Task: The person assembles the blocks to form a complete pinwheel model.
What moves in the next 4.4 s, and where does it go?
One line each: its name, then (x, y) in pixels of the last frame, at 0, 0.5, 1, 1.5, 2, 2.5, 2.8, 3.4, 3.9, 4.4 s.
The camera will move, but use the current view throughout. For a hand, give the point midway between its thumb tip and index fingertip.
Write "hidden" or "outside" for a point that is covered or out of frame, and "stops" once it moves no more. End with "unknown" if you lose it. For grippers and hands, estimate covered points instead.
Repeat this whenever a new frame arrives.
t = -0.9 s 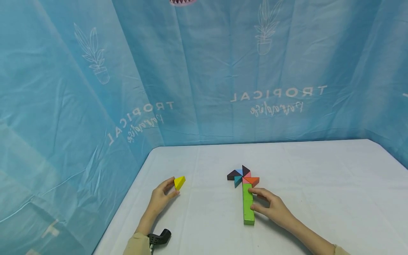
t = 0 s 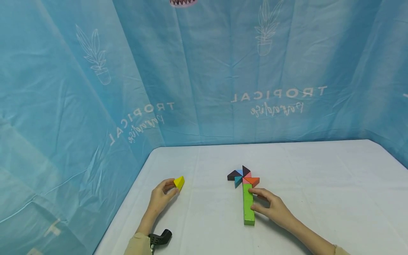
yellow triangular block: (179, 183) (177, 177) (178, 173) (188, 171) (208, 171) (229, 173) (236, 173) (239, 178) (237, 182) (238, 185)
left hand: (173, 184) (170, 179) (172, 175) (181, 173) (201, 174) (222, 175) (229, 175) (233, 179) (232, 183) (233, 187)

